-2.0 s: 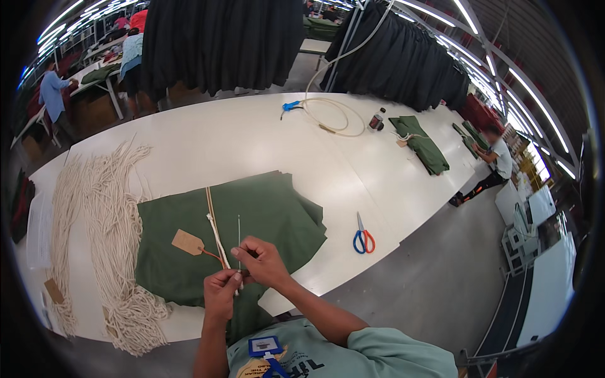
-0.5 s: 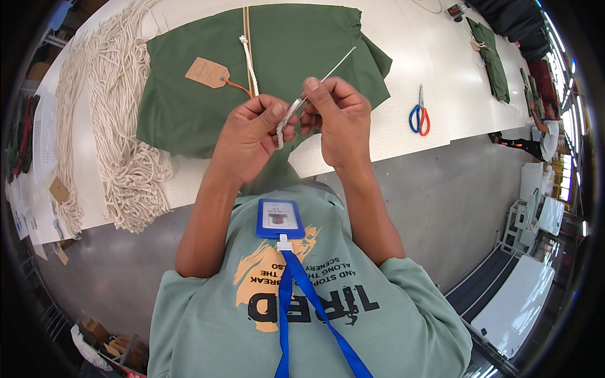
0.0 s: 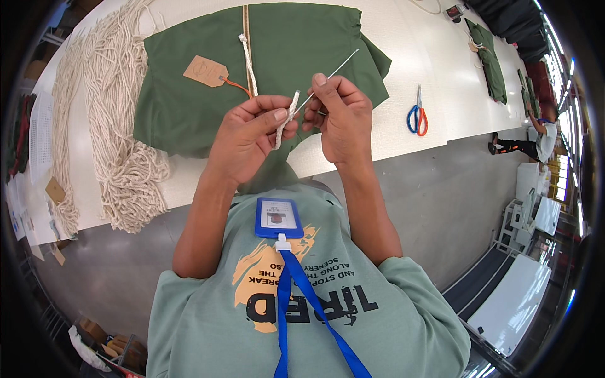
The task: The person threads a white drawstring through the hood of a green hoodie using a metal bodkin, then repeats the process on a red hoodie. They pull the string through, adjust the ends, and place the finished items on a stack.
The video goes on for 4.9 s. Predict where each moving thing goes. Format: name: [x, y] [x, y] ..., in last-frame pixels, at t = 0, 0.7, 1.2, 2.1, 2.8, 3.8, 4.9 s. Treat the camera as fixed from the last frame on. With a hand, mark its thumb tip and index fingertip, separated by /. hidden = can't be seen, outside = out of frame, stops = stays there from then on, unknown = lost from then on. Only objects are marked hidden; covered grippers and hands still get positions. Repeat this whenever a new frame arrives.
thin metal bodkin: [324, 83] [324, 82] [333, 80] [346, 100] [344, 118] [338, 104] hidden
white drawstring: [255, 91] [255, 91] [257, 92] [272, 103] [265, 116] [265, 108] [264, 106]
left hand: [279, 111]/[287, 102] [282, 112]/[289, 104] [286, 114]/[290, 107] [308, 132]/[314, 139] [311, 153]/[311, 153] [320, 129]/[318, 131] [314, 111]/[315, 121]
right hand: [321, 74]/[317, 95] [318, 74]/[317, 97] [325, 74]/[322, 98] [378, 84]/[360, 85] [405, 114]/[396, 112] [377, 71]/[370, 88] [379, 165]/[379, 163]

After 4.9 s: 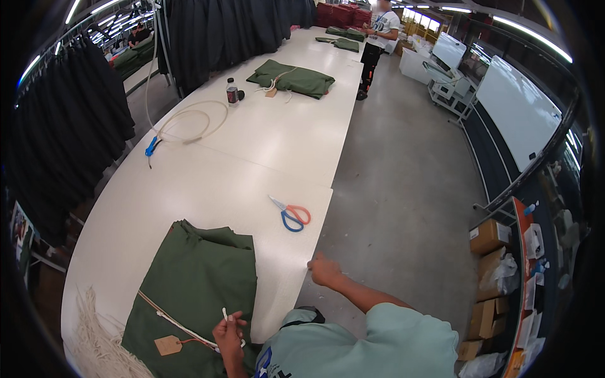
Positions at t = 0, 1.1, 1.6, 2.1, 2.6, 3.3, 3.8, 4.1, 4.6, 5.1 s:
white drawstring: [208, 340] [202, 339] [207, 342] [207, 342] [207, 340] [202, 337] [204, 340] [198, 336] [202, 339] [197, 335]
left hand: [230, 315]/[240, 315] [233, 321]/[240, 321] [234, 334]/[240, 339] [233, 340]/[239, 342] [207, 341]/[212, 341] [196, 336]/[197, 329] [224, 343]/[227, 341] [213, 335]/[215, 333] [216, 334]/[216, 334] [209, 332]/[208, 333]
right hand: [312, 272]/[312, 269] [251, 258]/[247, 247] [240, 334]/[225, 331] [233, 336]/[229, 334] [210, 324]/[208, 321] [214, 332]/[215, 331] [219, 339]/[222, 339] [208, 332]/[212, 333] [216, 333]/[218, 332] [209, 333]/[212, 329]

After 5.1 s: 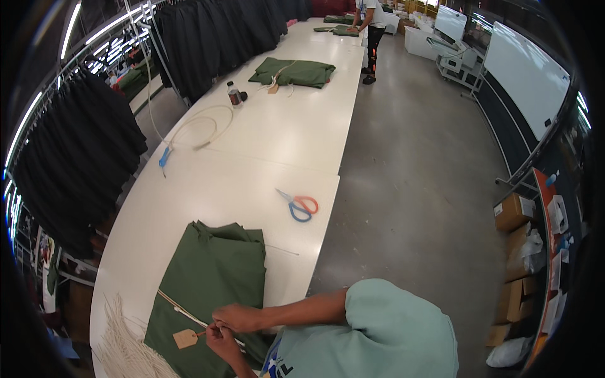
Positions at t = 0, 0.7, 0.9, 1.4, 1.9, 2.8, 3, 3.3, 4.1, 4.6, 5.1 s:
white drawstring: [210, 327] [214, 328] [212, 327] [212, 327] [219, 327] [219, 327] [220, 327] [219, 328] [219, 328] [220, 328] [225, 324]
left hand: [222, 324]/[221, 325] [227, 331]/[224, 330] [224, 326]/[221, 326] [223, 321]/[222, 321] [227, 320]/[231, 318] [230, 321]/[233, 319] [232, 321]/[234, 318] [234, 324]/[231, 318] [239, 323]/[239, 321] [246, 324]/[248, 322] [240, 311]/[251, 321]
right hand: [221, 325]/[224, 321] [219, 324]/[223, 323] [217, 320]/[225, 320] [225, 318]/[229, 322] [228, 312]/[232, 315] [232, 319]/[227, 315] [234, 318]/[231, 316] [232, 315]/[232, 313] [240, 318]/[233, 317] [248, 326]/[237, 321] [256, 324]/[255, 320]

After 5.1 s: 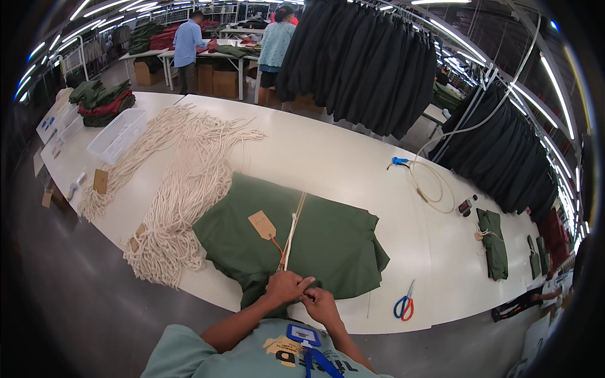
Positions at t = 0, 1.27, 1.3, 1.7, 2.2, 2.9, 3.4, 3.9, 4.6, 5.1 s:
green hoodie: [288, 241] [288, 241] [288, 241] [288, 241] [291, 252] [290, 259] [287, 258] [285, 256] [292, 241] [296, 240]
white drawstring: [285, 264] [286, 266] [286, 267] [283, 279] [284, 271] [281, 255] [282, 257] [282, 257] [295, 223] [285, 242]
left hand: [311, 281]/[298, 289] [307, 287]/[308, 286] [306, 287]/[307, 287] [279, 286]/[277, 277] [274, 341]/[268, 336] [284, 357]/[273, 352] [273, 349]/[264, 346] [245, 280]/[245, 285] [252, 209]/[250, 215] [232, 250]/[230, 246]
right hand: [301, 296]/[302, 294] [312, 290]/[315, 282] [313, 290]/[315, 282] [317, 281]/[317, 279] [320, 241]/[319, 240] [285, 212]/[287, 210] [310, 227]/[310, 230] [311, 293]/[306, 298] [350, 234]/[343, 234] [337, 287]/[334, 288]

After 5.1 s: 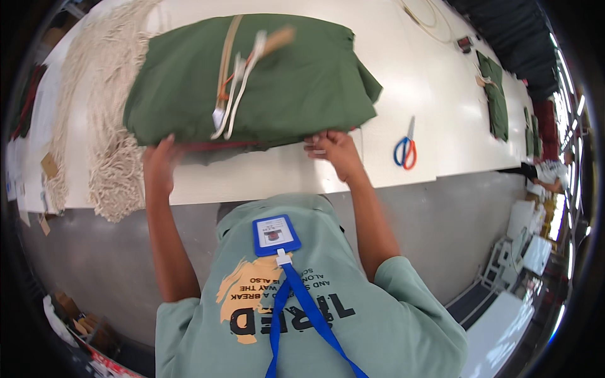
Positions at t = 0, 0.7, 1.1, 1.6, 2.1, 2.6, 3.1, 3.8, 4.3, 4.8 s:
green hoodie: [253, 81] [258, 94] [256, 80] [430, 183] [533, 127] [496, 98] stops
white drawstring: [236, 90] [237, 117] [172, 114] [407, 81] [536, 80] [494, 87] stops
red hoodie: [217, 146] [217, 146] [217, 146] [217, 146] [217, 146] [217, 146] [217, 146] [217, 146] [260, 95] [263, 98]
left hand: [167, 134]/[167, 130] [189, 156]/[224, 171] [150, 101]/[168, 96] [423, 38]/[430, 37] [539, 62]/[539, 66] [435, 191]/[432, 193] [421, 226]/[415, 224] [306, 254]/[298, 249] [280, 195]/[274, 191] [245, 132]/[241, 127]
right hand: [316, 136]/[313, 137] [359, 80]/[355, 85] [382, 73]/[383, 84] [524, 239]/[519, 233] [558, 187]/[554, 182] [445, 196]/[443, 199] [425, 198]/[429, 199] [263, 133]/[258, 118] [265, 131]/[258, 120] [254, 80]/[253, 81]

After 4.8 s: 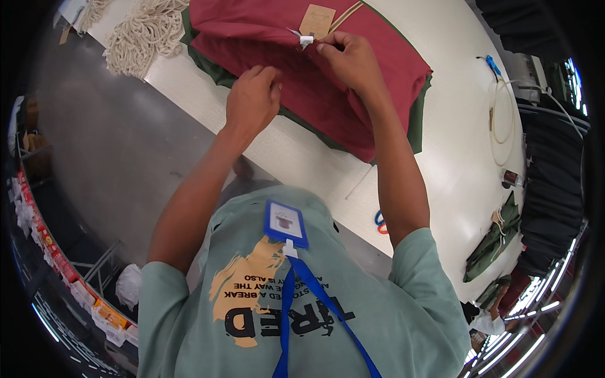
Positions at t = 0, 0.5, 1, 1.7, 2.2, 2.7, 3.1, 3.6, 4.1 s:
red hoodie: [317, 68] [320, 67] [319, 63] [318, 56] [317, 55] [323, 48] [337, 56] [291, 49] [315, 50]
left hand: [276, 83]/[276, 76] [279, 101]/[293, 77] [316, 52]/[306, 50] [319, 34]/[304, 37] [321, 36]/[301, 35] [286, 36]/[280, 28] [221, 55]/[234, 43] [199, 190]/[201, 182] [100, 27]/[101, 30]
right hand: [323, 47]/[321, 47] [324, 45]/[325, 47] [329, 39]/[329, 39] [342, 33]/[341, 32] [338, 35]/[336, 33] [325, 32]/[321, 29] [349, 35]/[348, 35] [317, 104]/[322, 101] [321, 128]/[329, 130]

